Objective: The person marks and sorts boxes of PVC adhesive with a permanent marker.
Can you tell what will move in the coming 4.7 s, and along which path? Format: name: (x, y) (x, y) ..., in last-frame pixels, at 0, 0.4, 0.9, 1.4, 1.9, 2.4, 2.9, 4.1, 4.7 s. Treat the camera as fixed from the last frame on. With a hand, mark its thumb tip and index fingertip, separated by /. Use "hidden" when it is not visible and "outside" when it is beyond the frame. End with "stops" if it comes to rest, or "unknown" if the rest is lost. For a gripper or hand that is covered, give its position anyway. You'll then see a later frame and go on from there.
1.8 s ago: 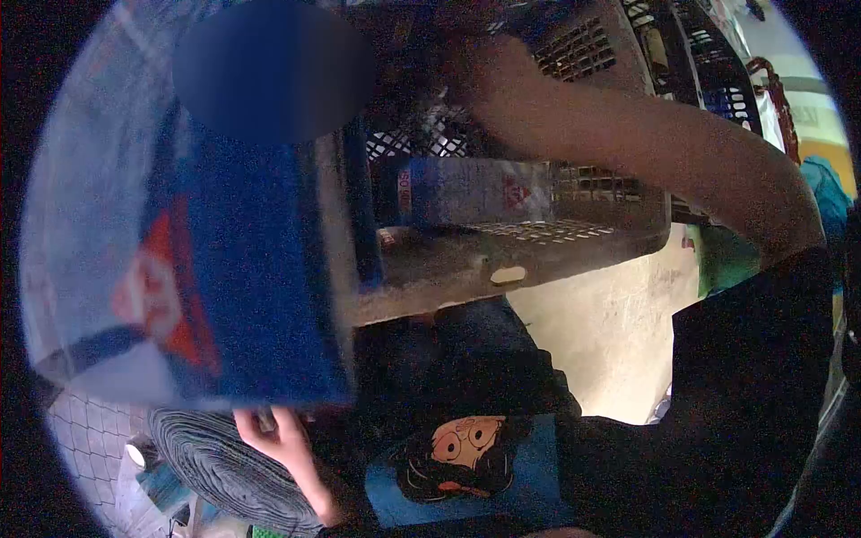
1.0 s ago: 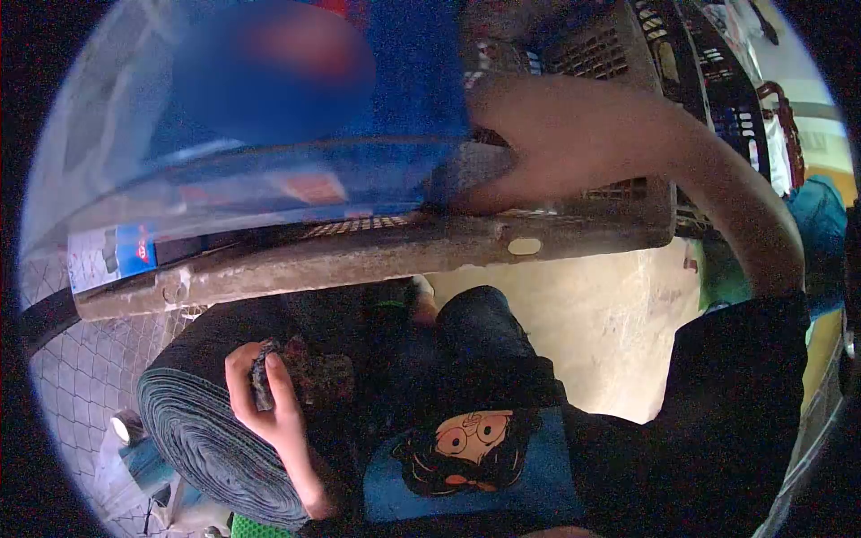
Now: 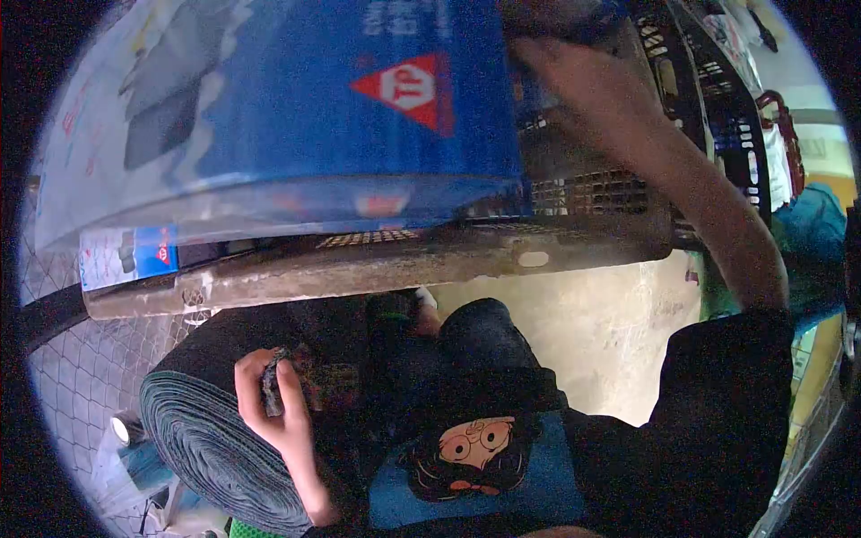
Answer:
gray cleaning rag: (274, 385) (276, 383) (274, 387) (276, 394) (285, 389) (282, 389) (287, 394) (301, 389) (308, 387)
small white and blue PVC box: hidden hidden hidden hidden hidden (544, 123) outside (566, 3) (566, 3)
dusty white and blue PVC box: (531, 83) (532, 65) (540, 80) stops
left hand: (280, 363)/(273, 359) (281, 362)/(275, 357) (282, 365)/(274, 360) (284, 376)/(272, 371) (289, 376)/(277, 366) (290, 381)/(276, 370) (292, 388)/(274, 373) (311, 385)/(292, 369) (319, 384)/(299, 366)
right hand: (550, 104)/(524, 47) (560, 90)/(570, 64) (551, 205)/(477, 171) (502, 194)/(473, 156) (544, 216)/(514, 165) (570, 192)/(534, 78) (578, 43)/outside (501, 173)/(492, 133) unknown

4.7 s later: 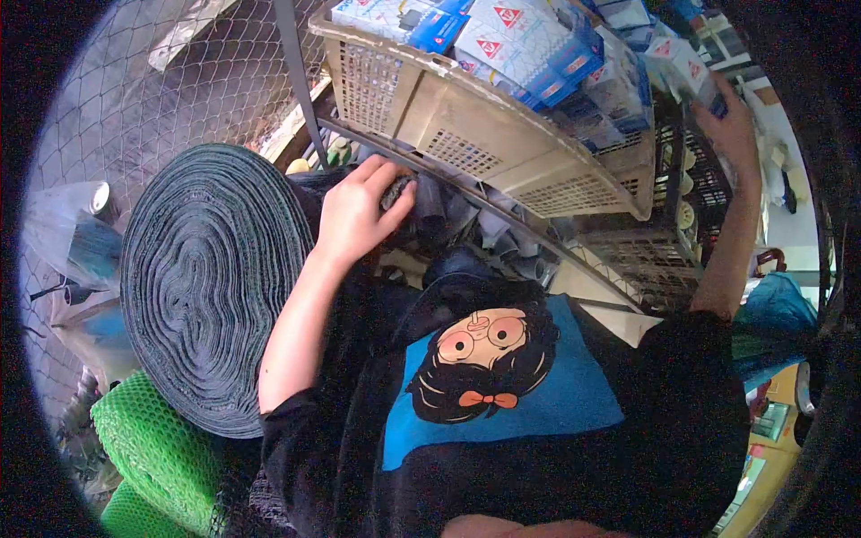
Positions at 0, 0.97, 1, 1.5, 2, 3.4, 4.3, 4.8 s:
white and blue PVC valve box: (679, 67) outside outside outside outside outside stops
left hand: (409, 190)/(401, 173) (412, 195)/(411, 184) stops
right hand: (692, 100)/(708, 67) outside outside (586, 5)/outside outside outside/(587, 1) (567, 95)/(554, 83) (609, 114)/(627, 73)

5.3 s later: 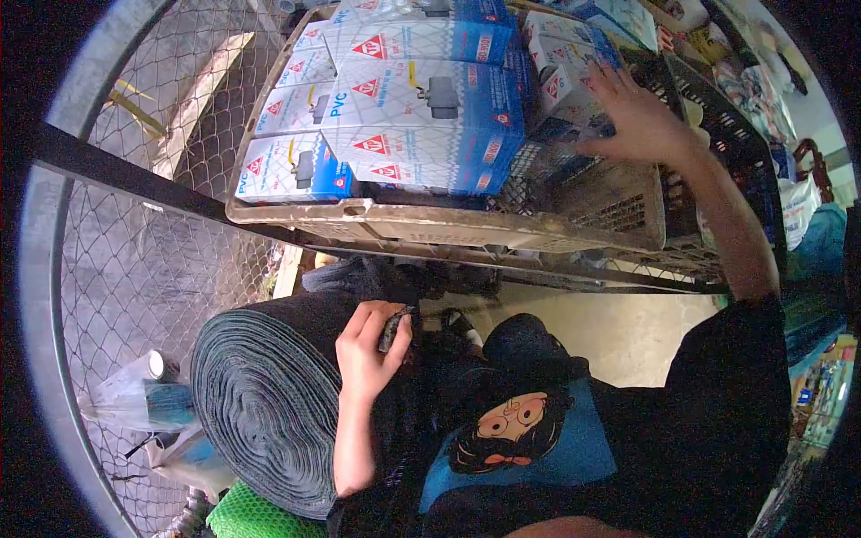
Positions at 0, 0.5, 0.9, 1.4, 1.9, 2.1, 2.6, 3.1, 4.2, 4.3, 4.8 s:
left hand: (402, 320)/(396, 313) (402, 321)/(395, 313) (402, 320)/(395, 312) (403, 321)/(397, 311) (405, 323)/(399, 310) (405, 322)/(398, 311) (406, 323)/(399, 314) (405, 325)/(398, 314) (400, 330)/(392, 320) (403, 332)/(393, 324) (389, 337)/(375, 330)
right hand: (584, 133)/(590, 64) (575, 80)/(572, 50) (523, 108)/(492, 50) (525, 103)/(501, 48) (527, 96)/(504, 47) (549, 84)/(527, 42) (648, 326)/(640, 315) (663, 370)/(654, 381) (388, 211)/(270, 218) (351, 187)/(228, 211) (346, 155)/(226, 189)

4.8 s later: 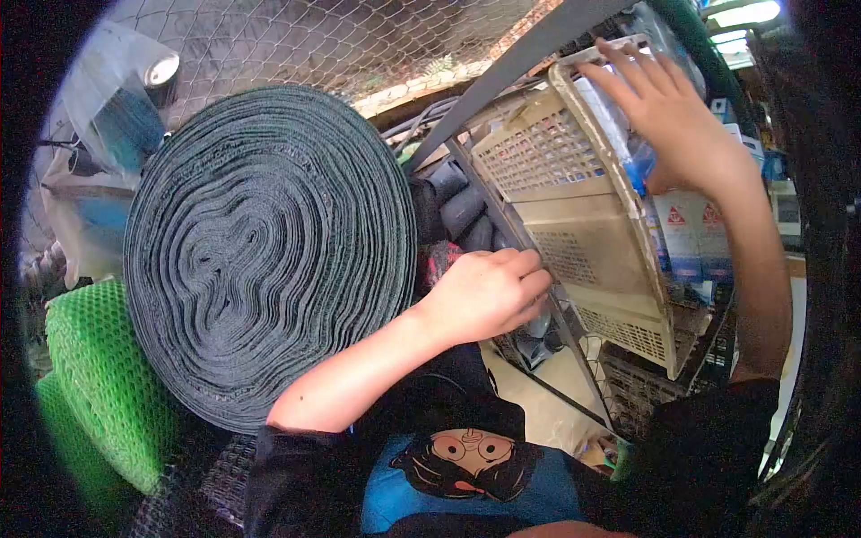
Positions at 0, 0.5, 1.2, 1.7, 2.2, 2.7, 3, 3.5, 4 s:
gray cleaning rag: (528, 301) (532, 297) (531, 300) (533, 277) (518, 269) (515, 281) (486, 223) (493, 228) (468, 207)
white and blue PVC valve box: (612, 121) (617, 130) (637, 116) (736, 301) (577, 295) (540, 252) (528, 234) (538, 227) (536, 238)
left hand: (539, 301)/(533, 285) (537, 300)/(537, 280) (535, 307)/(536, 286) (550, 279)/(547, 258) (538, 256)/(541, 230) (528, 265)/(539, 242) (510, 218)/(502, 194) (518, 232)/(507, 210) (503, 206)/(485, 190)
right hand: (662, 176)/(589, 63) (655, 190)/(589, 68) (677, 177)/(652, 44) (671, 340)/(783, 264) (625, 379)/(591, 215) (574, 165)/(503, 190) (531, 227)/(515, 186) (513, 293)/(531, 174) (512, 311)/(547, 183)

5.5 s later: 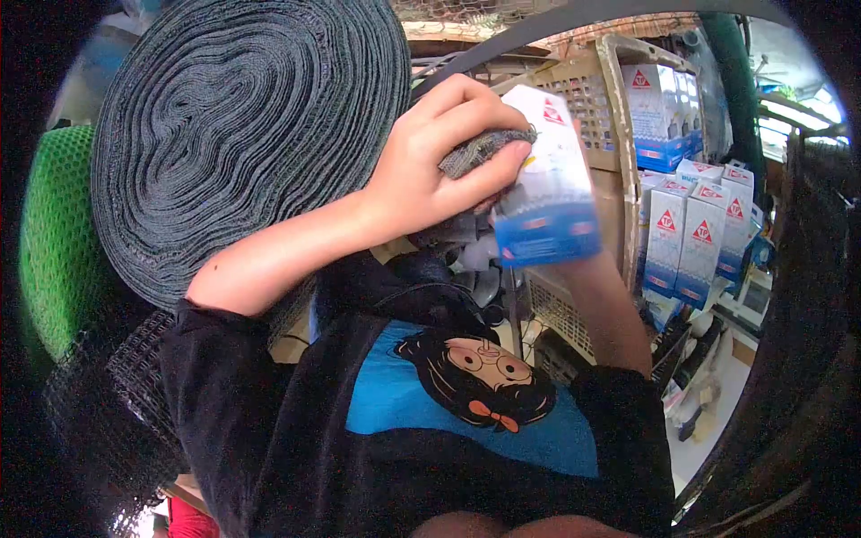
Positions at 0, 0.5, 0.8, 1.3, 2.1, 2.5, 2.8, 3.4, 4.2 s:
gray cleaning rag: (482, 151) (466, 117) (486, 170) (498, 183) (497, 244) (499, 255) (496, 196) (468, 130) (467, 133)
white and blue PVC valve box: (543, 178) (534, 173) (539, 165) (523, 173) (513, 174) (527, 163) (525, 168) (537, 167) (540, 161)
left hand: (514, 157)/(516, 130) (499, 116)/(495, 94) (513, 173)/(519, 150) (513, 178)/(522, 158) (515, 235)/(533, 221) (513, 246)/(531, 227) (511, 189)/(520, 169) (500, 131)/(488, 108) (503, 134)/(485, 124)
right hand: (573, 128)/(502, 121) (573, 125)/(493, 146) (581, 119)/(505, 124) (566, 124)/(514, 131) (544, 137)/(516, 142) (551, 131)/(526, 135) (543, 135)/(531, 134) (520, 151)/(541, 133) (569, 148)/(570, 126)

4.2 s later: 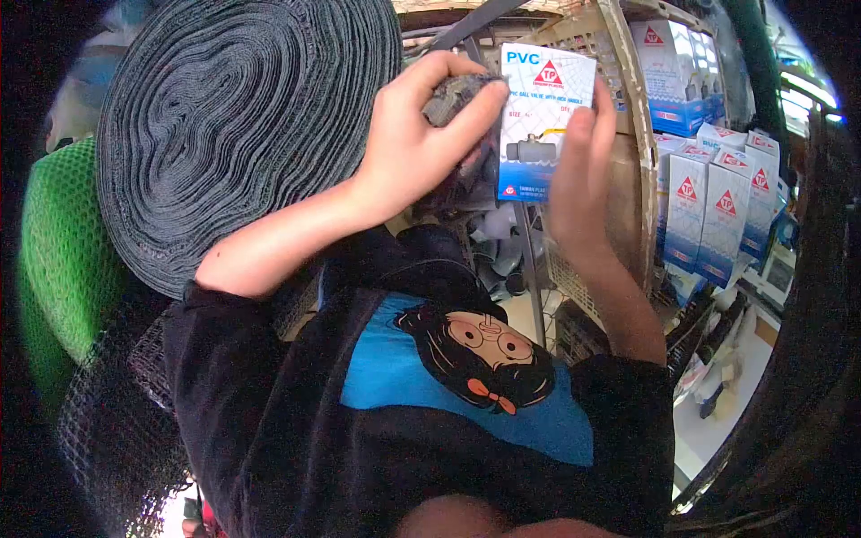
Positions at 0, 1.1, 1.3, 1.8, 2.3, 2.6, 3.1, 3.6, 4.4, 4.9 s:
gray cleaning rag: (460, 98) (483, 176) (502, 204) (490, 134) (470, 118) (478, 139) (492, 199) (496, 224) (499, 176) (496, 230)
white and blue PVC valve box: (545, 124) (579, 134) (570, 135) (522, 157) (516, 177) (517, 177) (539, 152) (564, 129) (566, 129) (544, 133)
left hand: (499, 96)/(480, 88) (512, 175)/(497, 159) (505, 190)/(503, 171) (506, 123)/(501, 101) (500, 107)/(492, 89) (509, 129)/(507, 107) (518, 198)/(527, 178) (523, 221)/(533, 199) (517, 171)/(515, 155) (516, 221)/(524, 208)
right hand: (574, 109)/(576, 85) (626, 88)/(558, 71) (615, 86)/(549, 78) (575, 90)/(523, 73) (539, 106)/(510, 99) (539, 107)/(512, 97) (585, 91)/(520, 93) (635, 93)/(555, 73) (636, 94)/(561, 69) (618, 92)/(525, 79)

